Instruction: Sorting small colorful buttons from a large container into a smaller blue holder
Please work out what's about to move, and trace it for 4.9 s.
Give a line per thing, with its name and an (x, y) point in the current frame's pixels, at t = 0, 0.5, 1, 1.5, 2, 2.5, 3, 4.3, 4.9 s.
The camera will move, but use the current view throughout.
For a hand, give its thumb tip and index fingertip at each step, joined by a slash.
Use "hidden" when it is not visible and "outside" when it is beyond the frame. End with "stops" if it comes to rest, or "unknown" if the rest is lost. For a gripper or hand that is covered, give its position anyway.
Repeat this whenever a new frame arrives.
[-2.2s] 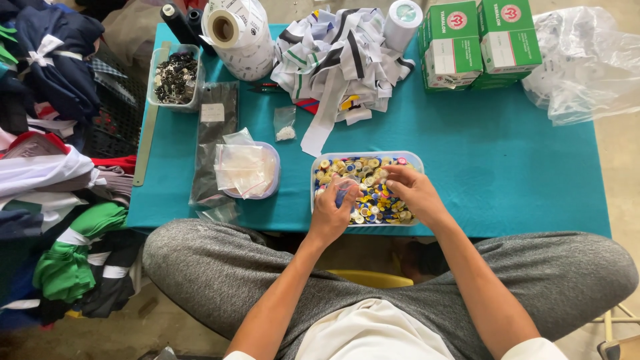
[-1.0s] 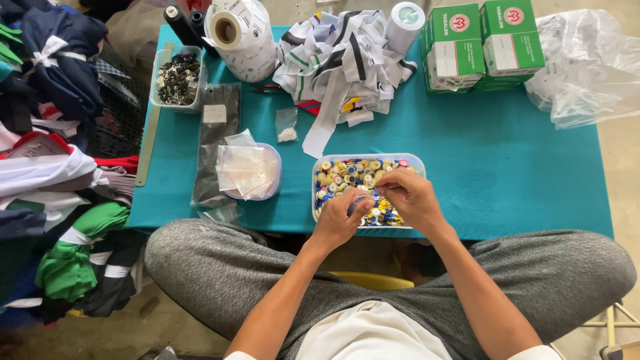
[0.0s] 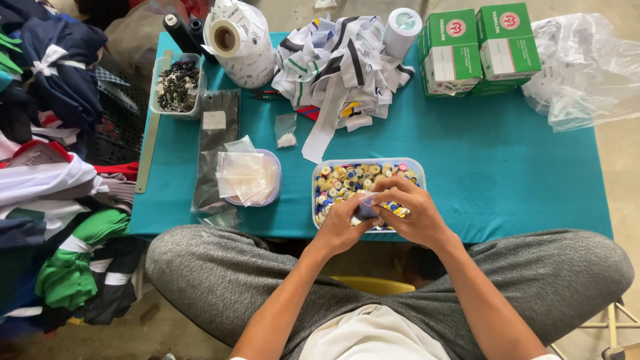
small clear bag of blue buttons: (366, 207) (364, 209) (363, 207) (349, 196) (348, 197) (352, 196) (346, 196) (356, 205) (358, 207)
left hand: (380, 221)/(375, 202) (380, 221)/(372, 209) (380, 216)/(372, 212) (362, 195)/(357, 198) (360, 194)/(358, 192) (369, 205)/(354, 183) (364, 196)/(352, 191) (374, 208)/(368, 198) (376, 213)/(368, 205)
right hand: (375, 207)/(371, 203) (378, 209)/(368, 204) (377, 207)/(371, 206) (382, 201)/(376, 182) (379, 204)/(372, 194) (382, 201)/(377, 196) (392, 190)/(385, 183) (380, 189)/(380, 185) (372, 203)/(370, 200)

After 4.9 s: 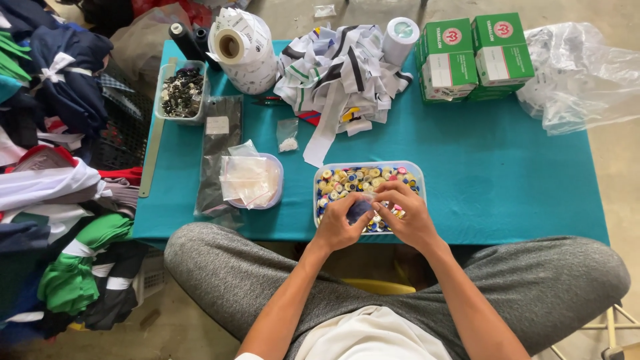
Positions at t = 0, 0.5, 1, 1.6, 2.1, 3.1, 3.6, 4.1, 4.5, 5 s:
small clear bag of blue buttons: (360, 208) (359, 195) (352, 197) (352, 198) (358, 205) (363, 205) (366, 207) (366, 203) (354, 193) (351, 193)
left hand: (378, 213)/(370, 206) (369, 201)/(364, 194) (366, 196)/(361, 194) (368, 198)/(356, 197) (375, 204)/(373, 199) (377, 215)/(375, 196) (372, 214)/(376, 197) (374, 209)/(377, 196) (367, 197)/(359, 195) (367, 193)/(357, 195)
right hand: (373, 204)/(371, 200) (378, 201)/(376, 185) (377, 198)/(372, 189) (386, 192)/(381, 180) (382, 196)/(381, 191) (376, 205)/(376, 200) (378, 204)/(375, 199) (381, 201)/(379, 199) (381, 201)/(378, 186) (381, 199)/(374, 194)

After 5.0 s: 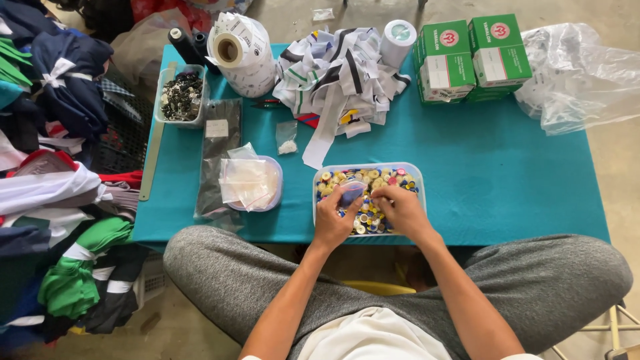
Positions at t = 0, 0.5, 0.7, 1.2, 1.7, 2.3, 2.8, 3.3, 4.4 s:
small clear bag of blue buttons: (350, 194) (353, 194) (351, 193) (351, 195) (351, 203) (353, 203) (353, 202) (353, 203) (361, 207)
left hand: (365, 194)/(356, 196) (363, 196)/(355, 192) (363, 194)/(356, 190) (364, 194)/(353, 197) (375, 202)/(358, 202) (374, 202)/(358, 206) (370, 198)/(361, 203) (369, 199)/(360, 204) (376, 207)/(373, 196)
right hand: (380, 200)/(373, 195) (386, 190)/(379, 181) (382, 196)/(378, 183) (385, 193)/(383, 179) (385, 189)/(387, 179) (386, 191)/(385, 181) (377, 207)/(376, 198) (377, 197)/(379, 200) (384, 190)/(384, 180)

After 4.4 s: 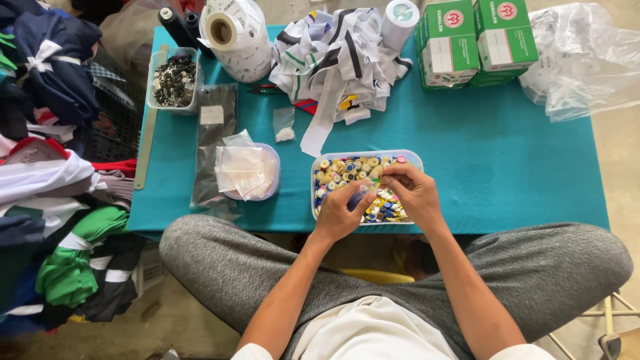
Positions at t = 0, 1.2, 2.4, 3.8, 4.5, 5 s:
small clear bag of blue buttons: (360, 197) (351, 184) (346, 186) (348, 186) (347, 187) (350, 192)
left hand: (375, 196)/(372, 185) (362, 189)/(358, 183) (358, 184)/(353, 178) (358, 185)/(356, 177) (360, 184)/(355, 180) (372, 195)/(361, 179)
right hand: (383, 180)/(384, 169) (370, 213)/(369, 195) (389, 175)/(387, 166) (381, 183)/(378, 175) (386, 182)/(378, 174) (388, 179)/(381, 173)

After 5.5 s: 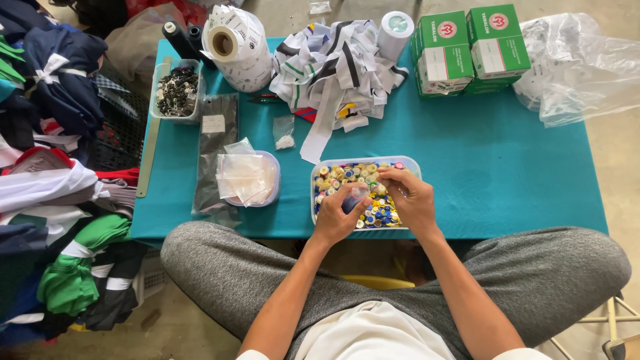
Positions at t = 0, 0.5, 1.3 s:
right hand: (382, 181)/(379, 175) (369, 196)/(367, 192) (370, 202)/(370, 197)

